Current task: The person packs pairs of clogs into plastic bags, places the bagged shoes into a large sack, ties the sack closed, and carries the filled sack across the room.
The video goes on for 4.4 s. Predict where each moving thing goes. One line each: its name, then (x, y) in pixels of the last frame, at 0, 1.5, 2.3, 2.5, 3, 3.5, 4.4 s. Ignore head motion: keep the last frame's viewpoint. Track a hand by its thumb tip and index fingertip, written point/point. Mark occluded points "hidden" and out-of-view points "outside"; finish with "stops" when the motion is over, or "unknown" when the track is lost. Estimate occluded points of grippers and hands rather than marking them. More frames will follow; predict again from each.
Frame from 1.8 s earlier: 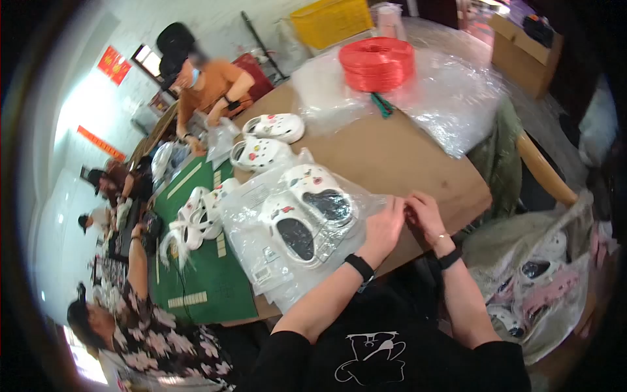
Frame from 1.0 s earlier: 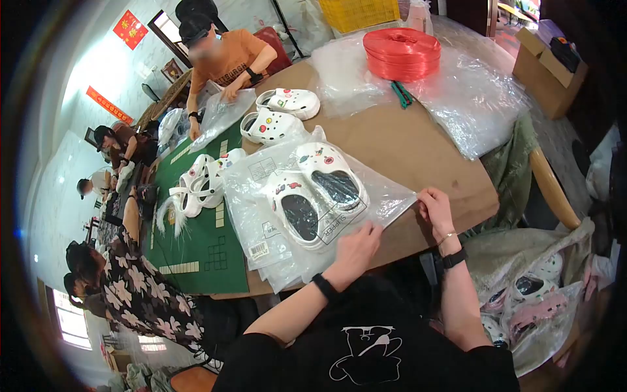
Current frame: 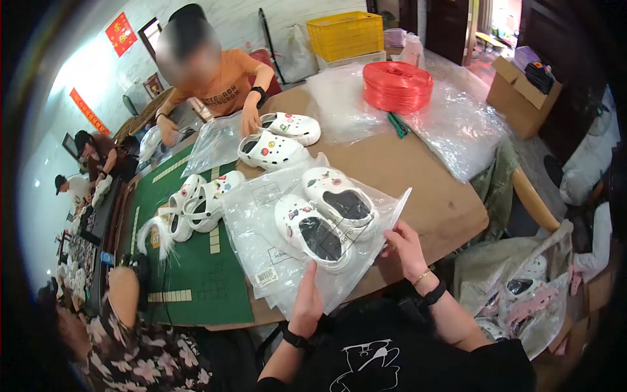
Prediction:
bagged pair of white clogs: (325, 218) (412, 240) (545, 288) (536, 280) (525, 262) (521, 261) (527, 272)
clear plastic bag with barcode: (265, 245) (265, 245) (265, 245) (265, 245) (265, 245) (265, 245) (287, 241)
left hand: (312, 261)/(324, 256) (306, 269)/(317, 263) (310, 271)/(316, 265) (315, 271)/(319, 265) (317, 276)/(323, 271) (298, 282)/(292, 267) (319, 284)/(321, 270)
right hand: (385, 230)/(383, 228) (442, 262)/(447, 256) (546, 287)/(548, 290) (536, 283)/(540, 283) (529, 266)/(538, 268) (540, 262)/(543, 257) (347, 259)/(338, 251)

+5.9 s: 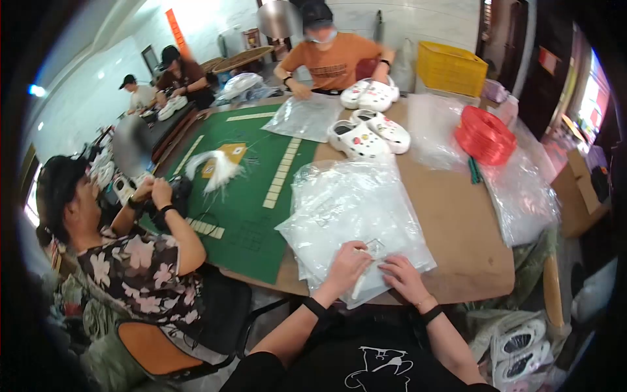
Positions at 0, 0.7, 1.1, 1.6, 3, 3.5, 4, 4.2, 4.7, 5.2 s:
pair of white clogs with strawberry charm: (369, 136) (369, 136) (369, 136) (369, 136) (377, 120) (468, 207) (466, 244) (465, 244) (473, 242) (473, 242)
clear plastic bag with barcode: (348, 235) (391, 239) (453, 206) (441, 200) stops
clear plastic bag: hidden (330, 214) (354, 229) (351, 221) (338, 218) (353, 225) (352, 229) (354, 229) (363, 228) (365, 229)
left hand: (367, 257)/(370, 252) (357, 249)/(354, 233) (343, 269)/(339, 247) (342, 258)/(341, 251) (343, 261)/(341, 256) (343, 259)/(341, 256) (329, 247)/(329, 247) (328, 242)/(328, 241) (362, 262)/(357, 253) (350, 235)/(353, 232)
right hand: (386, 276)/(383, 263) (429, 237)/(443, 210) (489, 218)/(504, 201) (413, 254)/(416, 238) (388, 113)/(385, 109) (483, 192)/(486, 192) (491, 234)/(486, 230) (484, 241)/(489, 230) (387, 277)/(381, 256) (397, 273)/(398, 255)

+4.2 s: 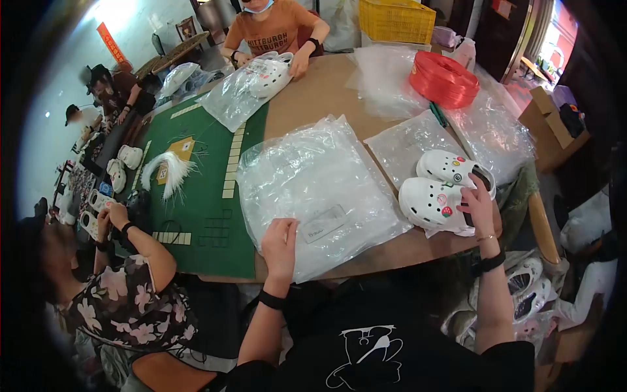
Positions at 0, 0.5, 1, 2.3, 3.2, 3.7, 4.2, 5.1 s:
pair of white clogs with strawberry charm: (443, 193) (452, 191) (452, 191) (445, 189) (380, 248) (375, 237) (348, 195) (423, 180)
clear plastic bag: (318, 201) (328, 198) (331, 199) (333, 199) (317, 190) (309, 201) (330, 189) (429, 172)
left hand: (294, 221)/(293, 220) (336, 234)/(328, 226) (316, 209)/(317, 204) (323, 212)/(321, 208) (325, 219)/(324, 216) (340, 225)/(340, 217) (391, 256)/(403, 238) (369, 251)/(369, 238)
right hand: (463, 188)/(467, 175) (367, 245)/(355, 224) (377, 238)/(373, 219) (461, 186)/(463, 177) (410, 239)/(403, 222) (393, 235)/(392, 217) (391, 211)/(393, 207) (447, 212)/(425, 204)

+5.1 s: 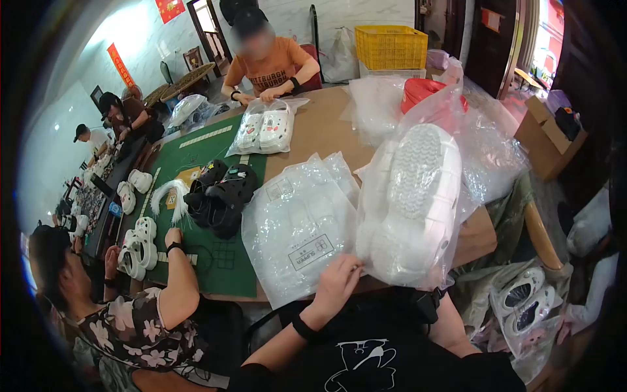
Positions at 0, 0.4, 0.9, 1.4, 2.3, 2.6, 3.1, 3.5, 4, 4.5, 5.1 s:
pair of white clogs with strawberry charm: (411, 204) (354, 205) (335, 216) (335, 218) (335, 218) (335, 218) (335, 218) (335, 218) (335, 218) (335, 217) (325, 219)
clear plastic bag: (411, 196) (353, 225) (337, 227) (336, 231) (343, 234) (337, 232) (327, 231) (326, 228) (327, 227) (332, 226) (322, 228)
left hand: (359, 271)/(359, 259) (338, 303)/(339, 295) (307, 291)/(295, 273) (339, 301)/(320, 267) (315, 308)/(317, 291) (312, 306)/(324, 290) (303, 309)/(296, 305) (311, 298)/(302, 280) (299, 279)/(303, 276) (296, 265)/(299, 262) (312, 276)/(311, 279)
right hand: (432, 232)/(412, 226) (371, 216)/(375, 205) (354, 240)/(352, 220) (405, 248)/(408, 229) (432, 251)/(416, 237) (422, 261)/(409, 250) (422, 248)/(422, 249) (412, 224)/(414, 236) (414, 213)/(417, 227) (402, 217)/(402, 211) (369, 267)/(364, 239)

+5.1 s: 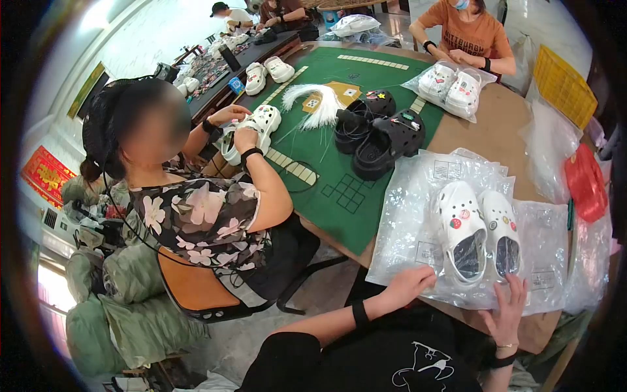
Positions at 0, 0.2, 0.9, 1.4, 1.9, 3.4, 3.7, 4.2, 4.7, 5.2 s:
pair of white clogs with strawberry charm: (477, 232) (477, 232) (485, 232) (481, 229) (483, 236) hidden hidden hidden outside outside
clear plastic bag: (474, 242) (474, 242) (484, 241) (480, 233) (486, 241) hidden hidden hidden outside outside
left hand: (434, 280)/(428, 281) (434, 270)/(430, 273) (459, 274)/(460, 270) (458, 275)/(459, 272) (447, 275)/(453, 269) outside outside outside outside outside
right hand: (482, 307)/(499, 280) (484, 296)/(482, 282) (496, 287)/(502, 276) (478, 250)/(496, 251) (475, 242)/(486, 241) unknown

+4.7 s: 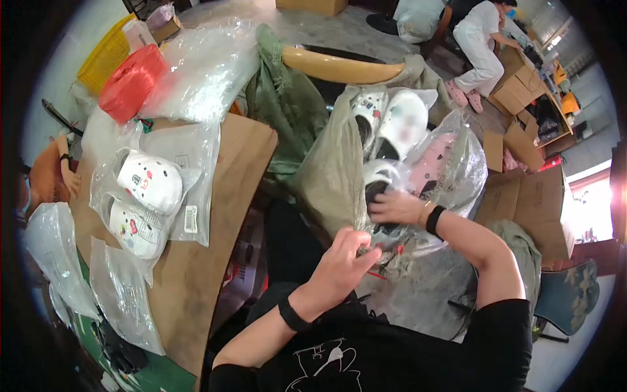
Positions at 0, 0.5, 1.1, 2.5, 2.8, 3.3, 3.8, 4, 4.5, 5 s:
pair of white clogs with strawberry charm: (385, 191) (372, 193) (379, 216) (379, 216) (379, 216) (379, 216) (379, 216) (379, 216) (379, 216) hidden
clear plastic bag: (385, 188) (376, 190) (380, 218) (380, 218) (380, 218) (380, 218) (380, 218) (380, 218) (380, 218) hidden
bagged pair of white clogs with colorful charms: (143, 202) (143, 202) (143, 202) (143, 202) (139, 205) (230, 153) (416, 157) (414, 157) (418, 153) (400, 164)
large gray-green woven sack: (387, 171) (380, 172) (384, 176) (350, 192) (353, 183) (390, 214) (383, 173) (388, 170) (385, 166) (378, 181)
left hand: (372, 265)/(379, 253) (357, 248)/(366, 237) (366, 254)/(377, 244) (336, 256)/(337, 239) (339, 254)/(338, 235) (334, 259)/(336, 237) (359, 256)/(360, 248) (367, 259)/(369, 252) (375, 262)/(379, 254) (370, 259)/(373, 245)
right hand: (385, 219)/(378, 217) (390, 213)/(383, 203) (435, 185)/(431, 175) (113, 206)/(96, 190) (117, 197)/(117, 192) (266, 116)/(254, 105) (446, 160)/(445, 156) (440, 154)/(439, 152) (439, 169)/(447, 158) (472, 185)/(473, 178)

